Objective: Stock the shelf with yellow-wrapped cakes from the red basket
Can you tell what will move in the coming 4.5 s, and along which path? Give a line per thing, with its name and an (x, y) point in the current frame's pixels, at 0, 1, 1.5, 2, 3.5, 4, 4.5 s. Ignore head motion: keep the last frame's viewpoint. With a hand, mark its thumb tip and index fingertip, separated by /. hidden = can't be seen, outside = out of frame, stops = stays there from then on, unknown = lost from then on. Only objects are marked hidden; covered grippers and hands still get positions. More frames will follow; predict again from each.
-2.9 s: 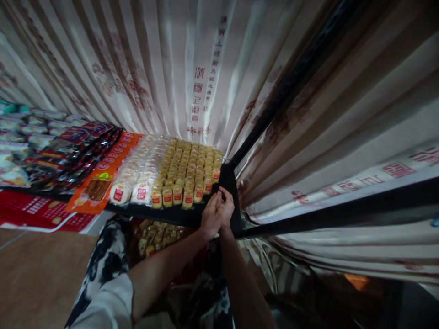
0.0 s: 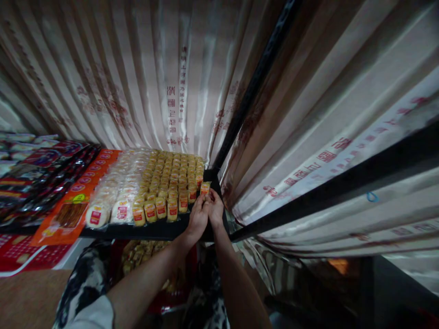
yellow-wrapped cake with red label: hidden hidden hidden hidden hidden (155, 261) (164, 253)
right hand: (207, 195)/(207, 189) (203, 194)/(202, 187) (203, 196)/(201, 191) (203, 206)/(203, 200) (139, 275)/(138, 275) unknown

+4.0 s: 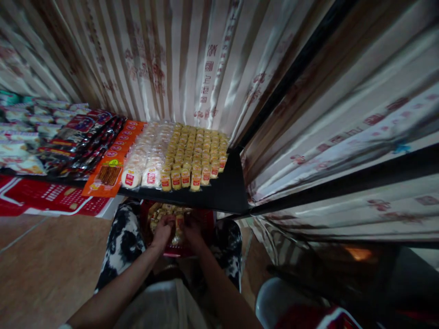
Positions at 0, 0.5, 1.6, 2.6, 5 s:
yellow-wrapped cake with red label: (179, 222) (190, 217) (230, 173) (224, 169) (224, 170)
left hand: (173, 222)/(174, 216) (183, 212)/(183, 209) (223, 192)/(223, 184) (221, 184)/(222, 174) (165, 224)/(164, 220)

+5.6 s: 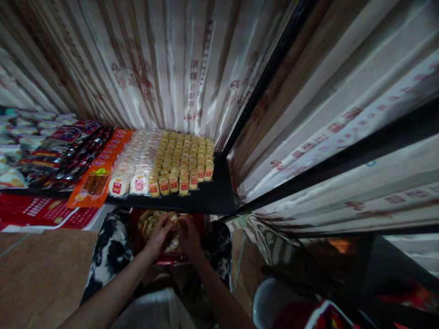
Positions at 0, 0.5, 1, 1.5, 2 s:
yellow-wrapped cake with red label: (174, 220) (186, 211) (211, 189) (226, 155) (221, 150)
left hand: (178, 221)/(175, 215) (185, 207)/(185, 200) (214, 180)/(214, 176) (220, 165)/(226, 161) (220, 159)/(224, 154)
right hand: (179, 225)/(176, 220) (194, 214)/(193, 208) (213, 191)/(213, 183) (227, 157)/(226, 154) (222, 156)/(221, 151)

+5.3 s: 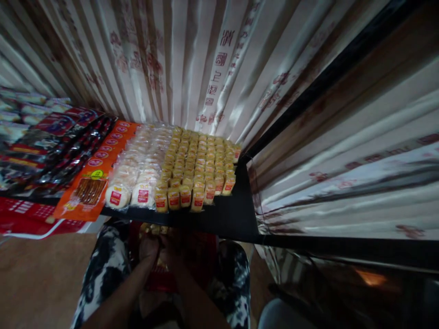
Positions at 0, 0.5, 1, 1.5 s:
yellow-wrapped cake with red label: hidden hidden (179, 245) (199, 249)

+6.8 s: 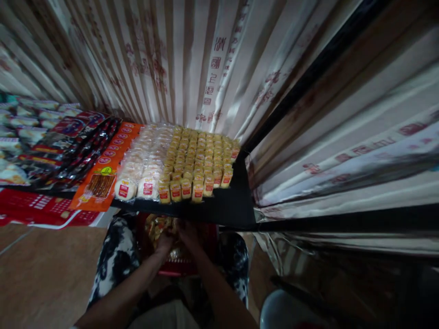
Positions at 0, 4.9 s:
yellow-wrapped cake with red label: (173, 230) (236, 157)
left hand: (176, 240)/(176, 235) (160, 218)/(162, 219)

